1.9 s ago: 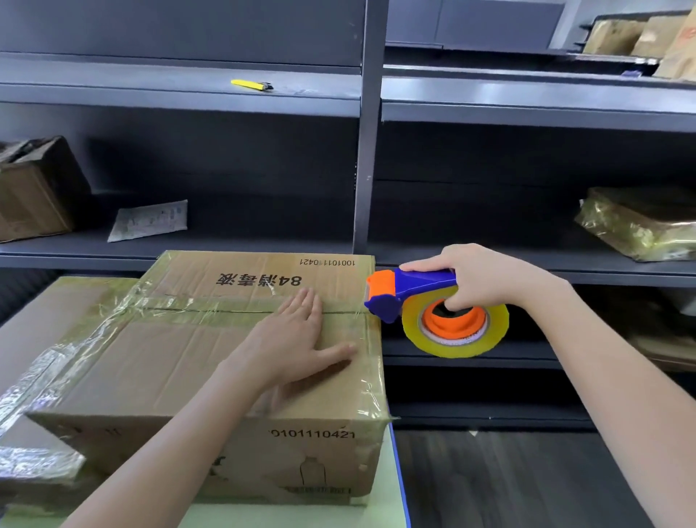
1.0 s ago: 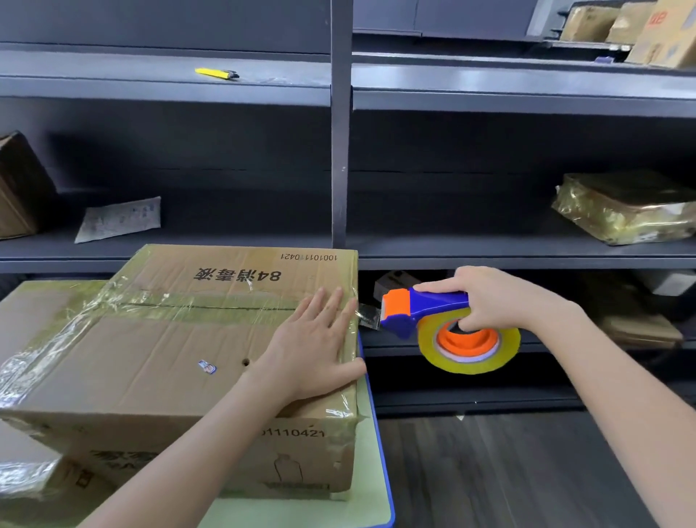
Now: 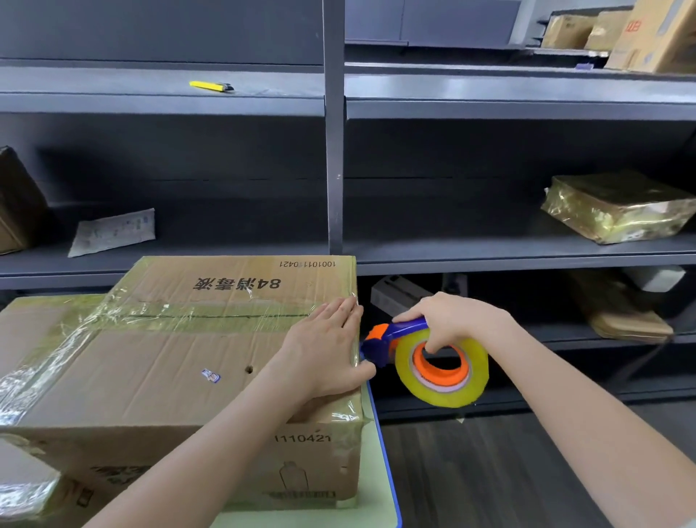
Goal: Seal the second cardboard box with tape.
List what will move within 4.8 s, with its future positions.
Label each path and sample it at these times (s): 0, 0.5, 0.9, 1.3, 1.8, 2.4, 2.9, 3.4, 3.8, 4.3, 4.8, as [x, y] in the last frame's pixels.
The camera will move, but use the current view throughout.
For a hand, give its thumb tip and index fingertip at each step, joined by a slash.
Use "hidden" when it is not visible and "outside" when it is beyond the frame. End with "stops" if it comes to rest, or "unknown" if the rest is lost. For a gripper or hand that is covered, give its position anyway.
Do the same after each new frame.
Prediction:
blue and orange tape dispenser with yellow roll: [426, 357] [429, 341] [384, 273] [292, 239] [181, 277] [39, 271] [25, 393] [12, 401] stops
large cardboard box with printed Chinese text: [201, 373] [201, 373] [201, 373] [201, 373] [201, 373] [201, 373] [201, 373] [197, 387] [210, 400] [190, 394] [179, 387]
left hand: [378, 355]/[369, 291] [394, 353]/[368, 298] [297, 319]/[272, 282] [204, 312]/[184, 283] [125, 307]/[157, 312] outside [16, 397]/outside [78, 306]/[92, 283] [154, 293]/[163, 280] [135, 326]/[125, 326] [131, 348]/[113, 353]
right hand: [429, 345]/[387, 318] [425, 325]/[398, 286] [369, 275]/[383, 214] [269, 268]/[295, 197] [150, 307]/[171, 240] outside [15, 393]/[64, 320] [6, 430]/[38, 347] [48, 466]/[57, 378] [196, 446]/[169, 356] [253, 402]/[208, 342]

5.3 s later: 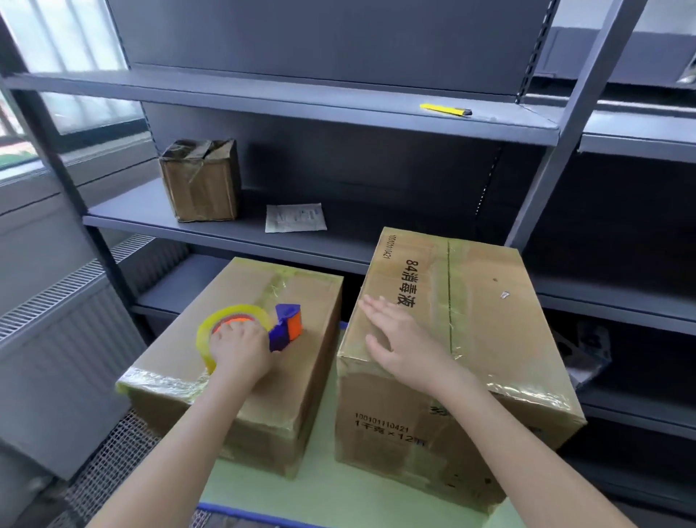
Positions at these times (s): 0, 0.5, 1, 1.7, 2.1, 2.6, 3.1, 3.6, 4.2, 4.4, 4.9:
blue and orange tape dispenser with yellow roll: [250, 332] [275, 297] [418, 241] [431, 287] [458, 331] [439, 354] [463, 362] [476, 365] [456, 356] stops
left hand: [276, 345]/[247, 325] [283, 314]/[272, 318] [424, 287]/[460, 247] [408, 217]/[415, 242] [399, 283]/[398, 300] [343, 314]/[340, 323] [328, 339]/[324, 349] [344, 369]/[343, 362] [357, 367]/[358, 332] [380, 374]/[371, 343] [381, 372]/[373, 344]
right hand: [364, 330]/[357, 290] [346, 314]/[346, 290] [395, 257]/[422, 249] [424, 309]/[448, 271] [451, 349]/[445, 255] [426, 357]/[382, 297] [417, 350]/[388, 312] [426, 351]/[397, 322] [409, 339]/[387, 314] [397, 340]/[382, 320] [423, 337]/[395, 310]

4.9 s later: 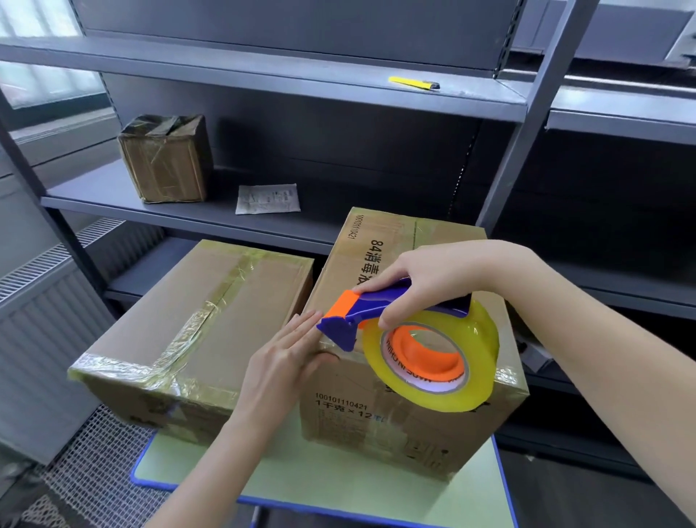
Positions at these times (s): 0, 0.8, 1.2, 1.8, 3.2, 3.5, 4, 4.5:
blue and orange tape dispenser with yellow roll: [413, 340] [502, 349] [450, 344] [519, 361] [645, 410] [656, 431] [655, 423] [640, 402]
left hand: [335, 355]/[331, 327] [392, 362]/[372, 329] [352, 344]/[341, 324] [363, 356]/[346, 326] [454, 378]/[429, 346] [451, 380]/[431, 346] [455, 380]/[432, 346] [510, 409]/[506, 367]
right hand: [370, 320]/[347, 293] [444, 334]/[409, 310] [394, 324]/[369, 306] [473, 337]/[429, 312] [597, 387]/[544, 338] [630, 412]/[554, 353] [625, 419]/[552, 363] [600, 404]/[529, 366]

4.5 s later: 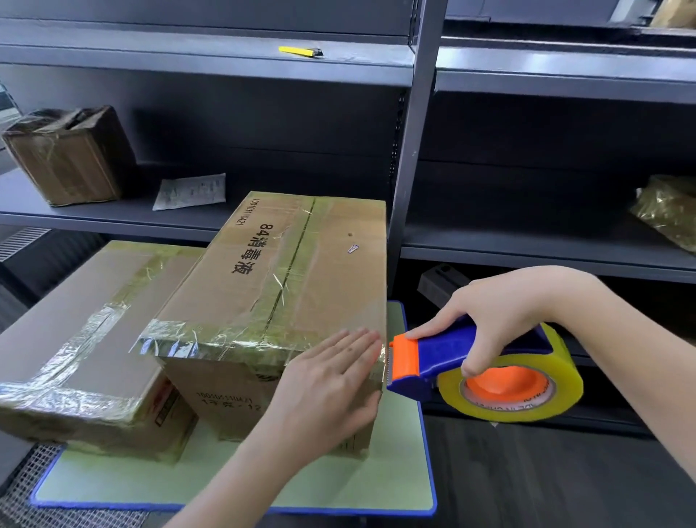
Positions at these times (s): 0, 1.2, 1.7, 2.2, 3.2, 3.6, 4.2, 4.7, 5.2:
blue and orange tape dispenser with yellow roll: [487, 368] [499, 339] [305, 246] [275, 255] [280, 262] stops
left hand: [376, 388]/[381, 344] [394, 378]/[383, 364] [272, 341]/[284, 335] [146, 326]/[151, 331] [138, 336]/[139, 350] [142, 346]/[138, 355] [215, 344]/[231, 318] [269, 353]/[295, 332] [357, 360]/[368, 333]
right hand: [454, 373]/[396, 341] [444, 316]/[424, 281] [299, 268]/[269, 216] [272, 285]/[238, 247] [158, 351]/[141, 323] [166, 351]/[148, 319] [227, 349]/[235, 299] [302, 358]/[294, 308] [392, 340]/[362, 299]

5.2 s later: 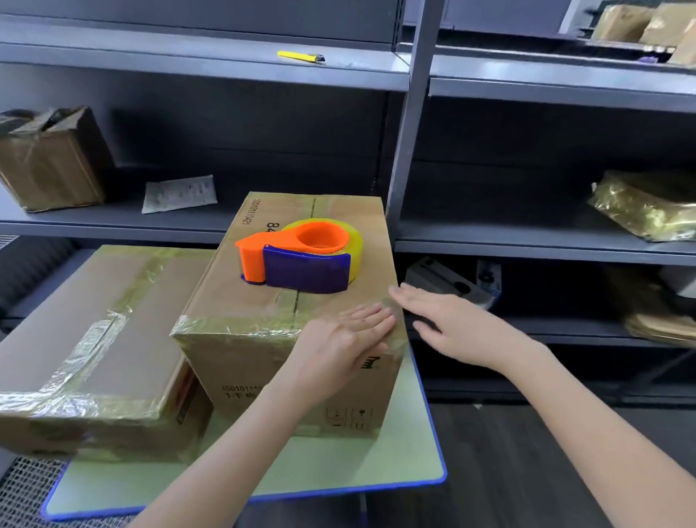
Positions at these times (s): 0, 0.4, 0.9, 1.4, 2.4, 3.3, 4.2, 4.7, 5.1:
large cardboard box with printed Chinese text: [298, 314] [298, 314] [298, 314] [298, 314] [298, 314] [298, 314] [328, 331] [324, 323] [326, 325]
left hand: [387, 338]/[392, 315] [398, 339]/[396, 320] [401, 345]/[400, 322] [397, 333]/[401, 318] [404, 326]/[401, 334] [223, 292]/[238, 268] [236, 274]/[243, 257] [255, 235]/[233, 220] [246, 254]/[213, 247]
right hand: [413, 319]/[383, 285] [410, 336]/[377, 290] [396, 347]/[367, 286] [395, 334]/[367, 293] [405, 317]/[365, 291] [278, 340]/[294, 324] [288, 340]/[328, 314] [264, 371]/[328, 306] [326, 365]/[365, 291]

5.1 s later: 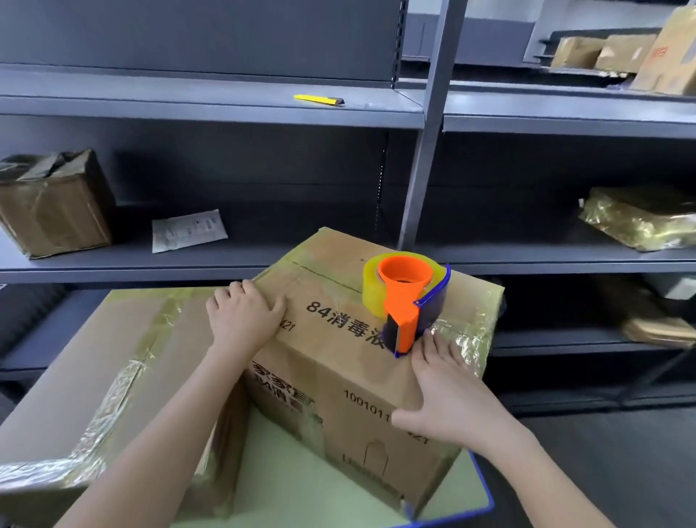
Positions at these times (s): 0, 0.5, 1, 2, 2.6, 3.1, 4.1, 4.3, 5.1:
blue and orange tape dispenser with yellow roll: [405, 297] [405, 297] [405, 297] [405, 297] [405, 297] [405, 297] [366, 242] [364, 245] [388, 260]
large cardboard box with printed Chinese text: [368, 359] [390, 370] [383, 367] [369, 379] [352, 378] [368, 361] stops
left hand: [282, 292]/[245, 287] [292, 364]/[256, 376] [281, 289]/[275, 271] [282, 299]/[268, 283] [281, 347]/[235, 335] [310, 329]/[269, 332] [337, 248]/[326, 263] [346, 261]/[342, 265] [333, 250]/[355, 272]
right hand: [387, 404]/[412, 324] [479, 367]/[458, 305] [367, 408]/[388, 381] [296, 462]/[319, 357] [395, 444]/[365, 357] [416, 384]/[388, 329] [368, 282]/[359, 258] [368, 257]/[364, 274] [382, 273]/[381, 283]

